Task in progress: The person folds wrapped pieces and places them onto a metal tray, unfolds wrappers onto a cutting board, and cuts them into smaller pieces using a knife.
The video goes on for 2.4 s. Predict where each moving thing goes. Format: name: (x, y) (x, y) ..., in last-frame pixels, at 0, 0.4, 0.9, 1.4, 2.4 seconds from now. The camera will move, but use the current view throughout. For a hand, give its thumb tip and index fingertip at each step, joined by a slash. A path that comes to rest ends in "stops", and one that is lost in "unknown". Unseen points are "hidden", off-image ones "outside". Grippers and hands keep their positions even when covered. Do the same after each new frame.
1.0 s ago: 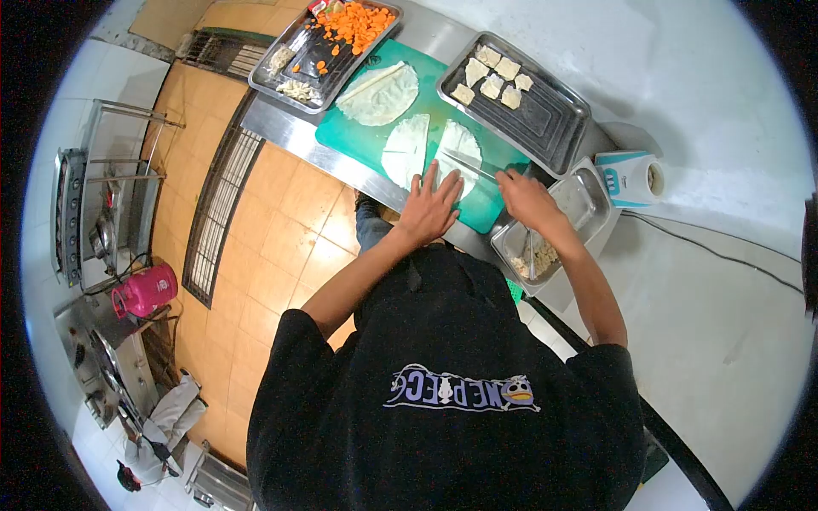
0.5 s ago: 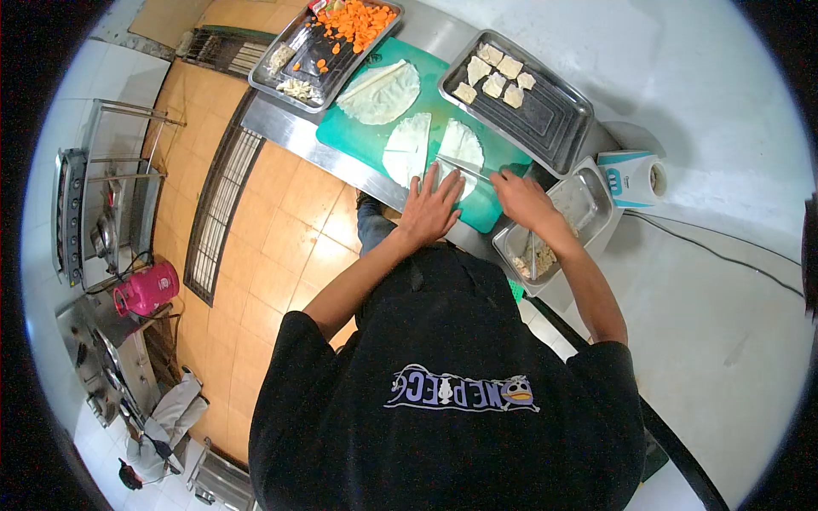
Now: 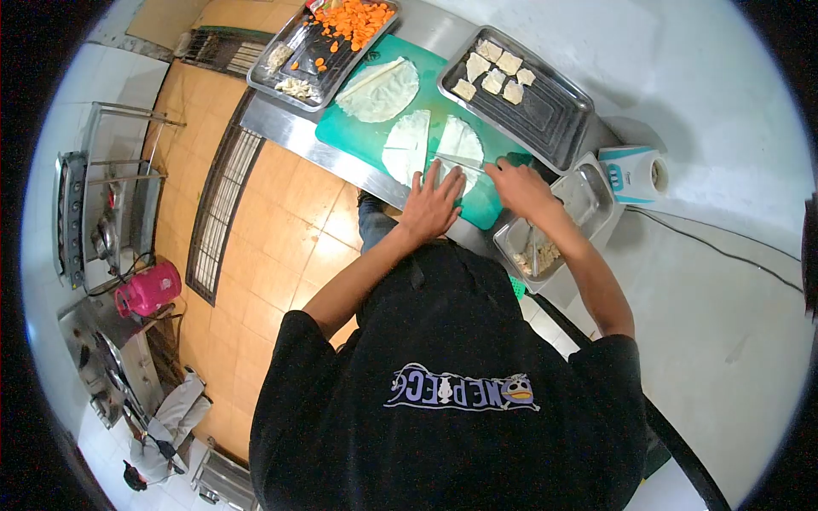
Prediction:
kitchen knife: (479, 169) (481, 170) (479, 168) (477, 166) (498, 180)
right hand: (504, 182)/(496, 172) (505, 187)/(497, 175) (496, 181)/(492, 173) (497, 178)/(490, 169) (522, 197)/(517, 184)

